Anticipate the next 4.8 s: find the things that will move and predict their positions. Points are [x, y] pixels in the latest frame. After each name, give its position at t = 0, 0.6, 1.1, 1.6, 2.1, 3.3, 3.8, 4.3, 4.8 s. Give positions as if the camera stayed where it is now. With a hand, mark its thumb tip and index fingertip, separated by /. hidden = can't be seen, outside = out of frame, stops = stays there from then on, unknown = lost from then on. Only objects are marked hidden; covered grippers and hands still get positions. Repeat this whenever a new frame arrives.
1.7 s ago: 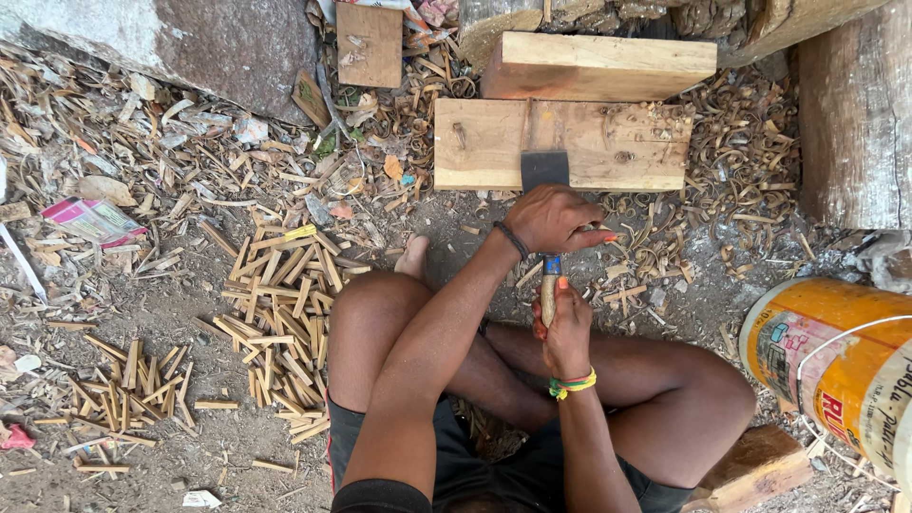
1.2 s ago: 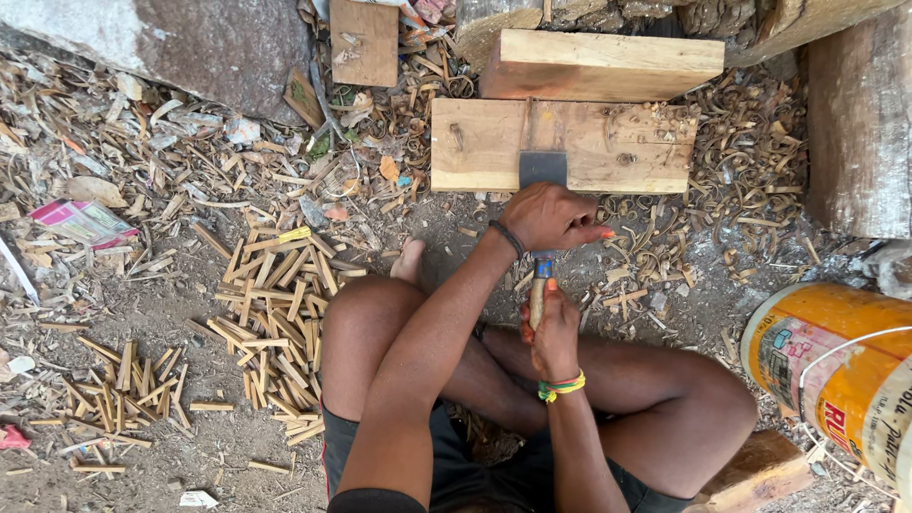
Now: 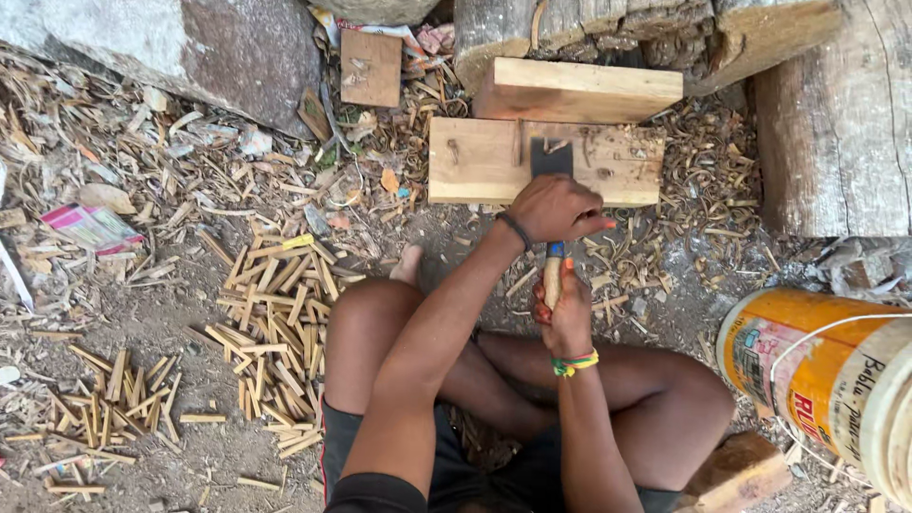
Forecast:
wide-bladed chisel with wooden handle: [554, 227] [547, 244] [542, 244] [538, 240] [538, 229] [588, 259] [581, 259] [558, 253] [544, 252]
left hand: [610, 226]/[586, 219] [599, 243]/[570, 240] [593, 236]/[569, 234] [590, 227]/[566, 225] [589, 213]/[571, 213] [519, 171]/[521, 150] [520, 166]/[527, 131] [591, 230]/[588, 174] [606, 260]/[590, 243]
right hand: [573, 261]/[544, 277] [565, 278]/[544, 295] [556, 276]/[537, 297] [547, 272]/[530, 291] [546, 258]/[526, 279] [595, 296]/[570, 309] [588, 293]/[563, 304] [564, 289]/[547, 302] [557, 287]/[538, 303]

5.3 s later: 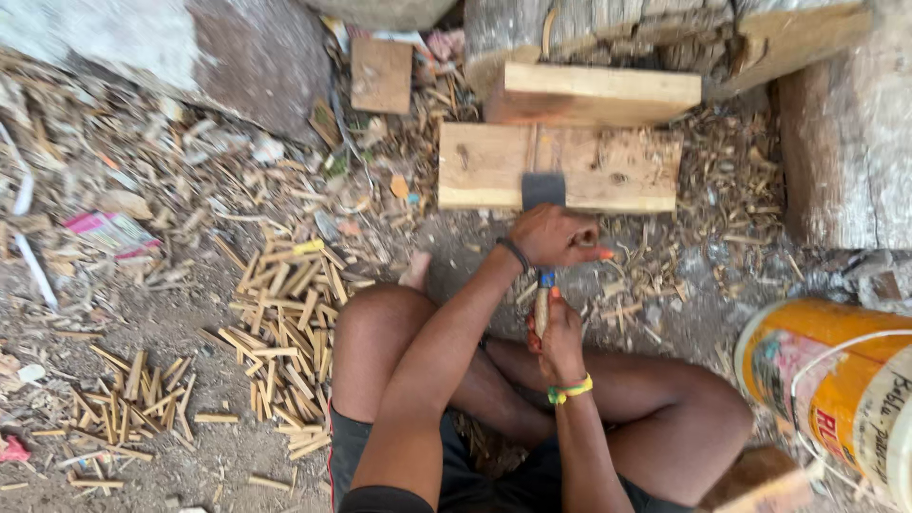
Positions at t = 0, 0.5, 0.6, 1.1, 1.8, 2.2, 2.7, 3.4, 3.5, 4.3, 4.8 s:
wide-bladed chisel with wooden handle: [544, 256] [557, 250] [554, 252] [549, 251] [549, 252] [545, 250] [557, 245] [547, 249] [559, 245] [549, 210] [549, 225]
left hand: [605, 255]/[589, 239] [616, 233]/[592, 230] [613, 236]/[589, 233] [605, 237]/[583, 233] [604, 234]/[579, 236] [600, 234]/[583, 232] [607, 227]/[589, 228] [599, 236]/[577, 236] [606, 225]/[587, 228] [608, 213]/[601, 211] [616, 224]/[597, 208]
right hand: [558, 287]/[535, 306] [577, 283]/[558, 305] [574, 282]/[555, 305] [564, 284]/[546, 304] [565, 284]/[547, 302] [557, 282]/[538, 304] [576, 279]/[561, 299] [558, 282]/[538, 301] [578, 276]/[563, 300] [557, 263]/[540, 289] [562, 257]/[542, 269]

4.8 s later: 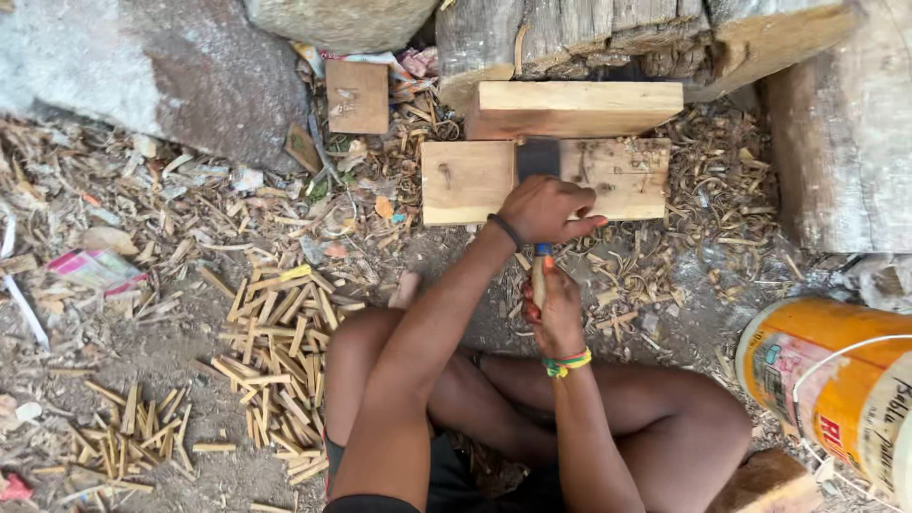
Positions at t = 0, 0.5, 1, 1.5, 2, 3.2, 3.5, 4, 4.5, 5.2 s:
wide-bladed chisel with wooden handle: [542, 228] [557, 266] [546, 268] [543, 261] [544, 226] [546, 260] [545, 260] [542, 263] [539, 261] [566, 224]
left hand: [608, 226]/[589, 210] [601, 284]/[597, 255] [591, 283]/[559, 275] [583, 260]/[554, 262] [587, 222]/[563, 225] [598, 254]/[583, 249] [596, 261]/[581, 249] [593, 245]/[571, 248] [591, 244]/[566, 247] [610, 185]/[591, 192]
right hand: [555, 260]/[536, 273] [569, 297]/[554, 311] [564, 298]/[544, 317] [555, 292]/[537, 312] [549, 252]/[530, 269] [557, 290]/[538, 308] [556, 293]/[538, 312] [556, 293]/[535, 312] [553, 294]/[535, 315] [548, 253]/[539, 263]

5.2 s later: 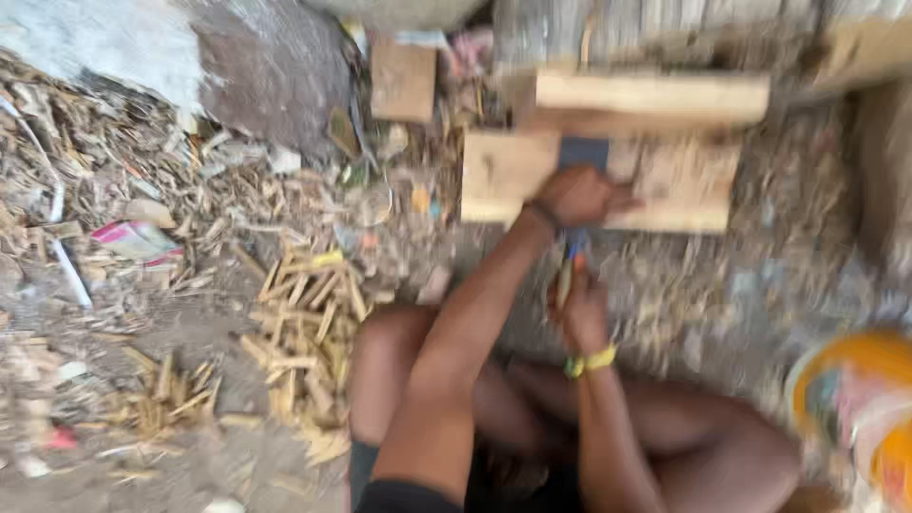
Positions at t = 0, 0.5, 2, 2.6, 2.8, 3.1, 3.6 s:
wide-bladed chisel with wooden handle: [577, 225] [579, 238] [555, 204] [605, 282] [592, 270] [582, 262] [589, 262]
left hand: [625, 186]/[604, 192] [642, 241]/[609, 228] [613, 196]/[623, 142] [535, 192]/[533, 152] [538, 191]/[540, 158] [543, 180]/[545, 157] [536, 171]/[534, 121]
right hand: [559, 256]/[548, 266] [591, 276]/[566, 294] [568, 238]/[543, 262] [597, 307]/[584, 321] [579, 299]/[573, 312] [576, 294]/[563, 304] [587, 297]/[573, 307]

